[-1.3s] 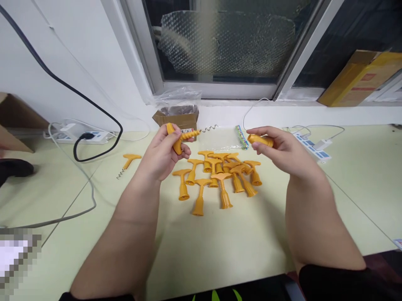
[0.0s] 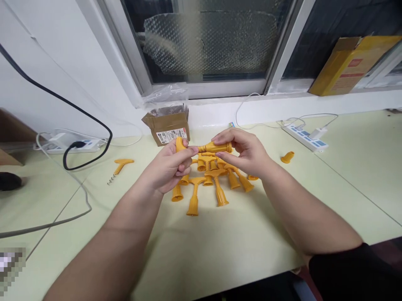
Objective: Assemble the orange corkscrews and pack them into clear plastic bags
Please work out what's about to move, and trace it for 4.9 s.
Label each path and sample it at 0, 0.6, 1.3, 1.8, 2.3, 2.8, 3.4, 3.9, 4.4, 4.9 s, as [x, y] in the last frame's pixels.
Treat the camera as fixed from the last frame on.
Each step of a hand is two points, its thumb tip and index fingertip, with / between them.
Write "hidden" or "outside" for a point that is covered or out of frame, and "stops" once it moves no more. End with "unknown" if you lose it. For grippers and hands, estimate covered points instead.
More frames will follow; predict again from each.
orange T-handle corkscrew: [185, 148] [189, 160] [184, 161] [154, 156] [159, 157] [163, 159] hidden hidden [166, 168] [166, 168]
orange corkscrew sleeve: [218, 148] [220, 160] [216, 162] [167, 168] [175, 157] [177, 155] [182, 158] stops
orange T-handle corkscrew: [121, 166] [121, 166] [121, 166] [121, 166] [121, 166] [121, 166] [121, 166] [121, 166] [129, 165] [151, 161]
orange corkscrew sleeve: [287, 157] [287, 157] [287, 157] [287, 157] [287, 157] [287, 157] [287, 157] [285, 154] [273, 153] [266, 149]
left hand: [202, 152]/[186, 148] [211, 169]/[184, 156] [206, 172]/[180, 159] [164, 156]/[151, 147] [163, 154]/[155, 152] [166, 160]/[163, 158] [186, 162]/[184, 150] [172, 157]/[173, 149] [139, 165]/[139, 159] [157, 161]/[154, 152]
right hand: [217, 157]/[216, 147] [211, 148]/[212, 161] [211, 149]/[212, 167] [217, 154]/[219, 147] [218, 161]/[220, 155] [222, 160]/[224, 153] [273, 132]/[279, 130] [279, 158]/[284, 153] [267, 156]/[270, 153] [259, 151]/[261, 145]

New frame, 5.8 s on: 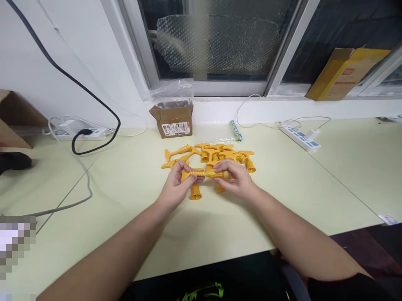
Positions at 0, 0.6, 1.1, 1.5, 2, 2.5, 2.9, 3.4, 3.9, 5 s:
orange T-handle corkscrew: [190, 174] [189, 174] [194, 187] [189, 177] [179, 169] [148, 151] [154, 159] stops
orange corkscrew sleeve: [215, 173] [215, 176] [220, 189] [214, 178] [203, 170] [162, 162] [157, 174] stops
clear plastic bag with colorful header: [217, 134] [217, 134] [217, 134] [217, 134] [217, 134] [217, 134] [217, 134] [217, 134] [215, 132] [218, 158]
left hand: [197, 174]/[187, 171] [203, 181]/[190, 164] [208, 196]/[196, 184] [203, 184]/[189, 170] [191, 171]/[178, 155] [157, 151]/[152, 153] [156, 161]/[149, 155] [154, 162]/[153, 160] [155, 162]/[154, 162] [186, 158]/[178, 156]
right hand: [217, 179]/[216, 174] [213, 183]/[217, 175] [213, 180]/[213, 189] [212, 181]/[214, 178] [225, 161]/[217, 171] [249, 150]/[251, 149] [252, 150]/[253, 150] [245, 140]/[241, 138] [234, 138]/[234, 138] [245, 160]/[247, 156]

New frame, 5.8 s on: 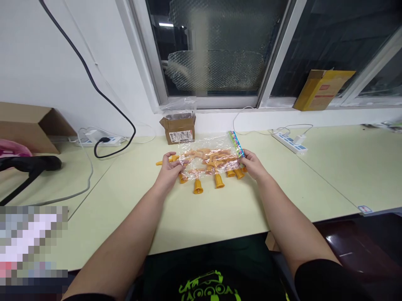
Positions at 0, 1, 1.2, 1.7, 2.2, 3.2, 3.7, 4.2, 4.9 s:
clear plastic bag with colorful header: [209, 156] [205, 153] [207, 152] [208, 154] [206, 154] [207, 152] [211, 165] [209, 162] [205, 150]
left hand: [186, 166]/[176, 155] [185, 161]/[167, 155] [187, 161]/[177, 162] [194, 178]/[186, 150] [192, 174]/[190, 164] [192, 175]/[186, 152] [196, 184]/[189, 153] [191, 181]/[184, 151] [190, 162]/[188, 159]
right hand: [238, 161]/[237, 158] [230, 162]/[234, 154] [230, 161]/[234, 154] [232, 162]/[235, 153] [232, 162]/[236, 153] [233, 161]/[237, 152] [232, 161]/[231, 153] [231, 159]/[230, 155] [218, 174]/[214, 163]

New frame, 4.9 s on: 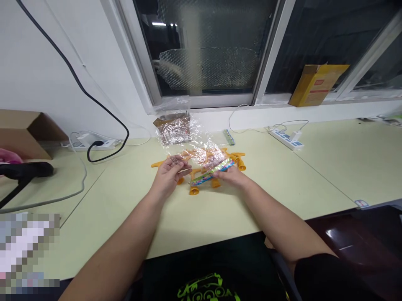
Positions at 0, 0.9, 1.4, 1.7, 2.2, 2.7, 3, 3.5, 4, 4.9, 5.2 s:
clear plastic bag with colorful header: [198, 150] [192, 194] [201, 181] [213, 154] [215, 167] [216, 182] [214, 184] [201, 177] [197, 178] stops
assembled orange corkscrew: hidden hidden hidden hidden hidden hidden [238, 161] [238, 161] [236, 160] [233, 170] [230, 161]
left hand: [184, 163]/[182, 160] [186, 173]/[188, 160] [193, 184]/[193, 162] [188, 170]/[183, 154] [191, 170]/[194, 166] [189, 172]/[191, 163] [195, 175]/[189, 175] [177, 168]/[180, 162] [170, 167]/[170, 169] [178, 170]/[177, 167] [179, 171]/[178, 168]
right hand: [213, 175]/[209, 164] [214, 173]/[211, 161] [218, 163]/[219, 166] [236, 151]/[225, 158] [221, 162]/[208, 153] [216, 185]/[201, 166] [213, 178]/[200, 170] [222, 170]/[211, 164] [238, 160]/[237, 156] [227, 159]/[229, 157] [236, 148]/[238, 148]

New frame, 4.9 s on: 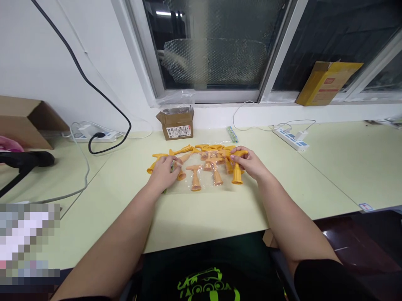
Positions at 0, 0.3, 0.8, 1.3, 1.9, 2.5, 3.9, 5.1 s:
clear plastic bag with colorful header: [196, 174] [197, 173] [197, 172] [197, 172] [197, 174] [199, 174] [189, 164] [198, 169]
assembled orange corkscrew: [237, 168] [234, 158] [232, 152] [229, 154] [215, 166] [206, 171] [199, 161] [192, 170]
left hand: [180, 165]/[179, 162] [181, 166]/[180, 163] [182, 167]/[181, 164] [183, 167]/[181, 164] [186, 169]/[186, 163] [195, 171]/[197, 167] [169, 153]/[153, 142] [161, 145]/[181, 148]
right hand: [231, 156]/[232, 154] [241, 146]/[242, 145] [243, 146]/[246, 143] [237, 149]/[240, 147] [226, 162]/[226, 158] [216, 168]/[219, 163] [212, 172]/[210, 162] [212, 178]/[208, 165]

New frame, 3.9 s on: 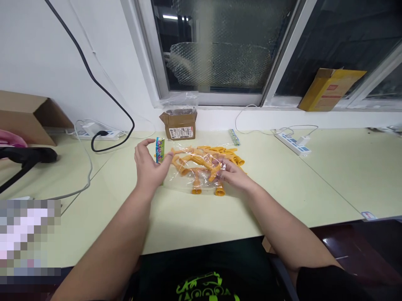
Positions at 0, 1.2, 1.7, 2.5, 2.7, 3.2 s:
clear plastic bag with colorful header: [192, 166] [200, 171] [204, 157] [194, 158] [193, 158] [188, 157]
assembled orange corkscrew: [202, 162] [195, 171] [194, 162] [181, 163] stops
assembled orange corkscrew: [238, 170] [238, 170] [238, 170] [236, 166] [238, 169] [242, 179]
left hand: [172, 154]/[157, 142] [165, 145]/[184, 149] [199, 165]/[197, 156] [181, 156]/[184, 153] [179, 155]/[185, 151] [172, 153]/[182, 149]
right hand: [215, 174]/[212, 164] [214, 180]/[211, 167] [210, 173]/[216, 166] [234, 170]/[237, 167] [236, 169]/[237, 167] [238, 175]/[228, 165]

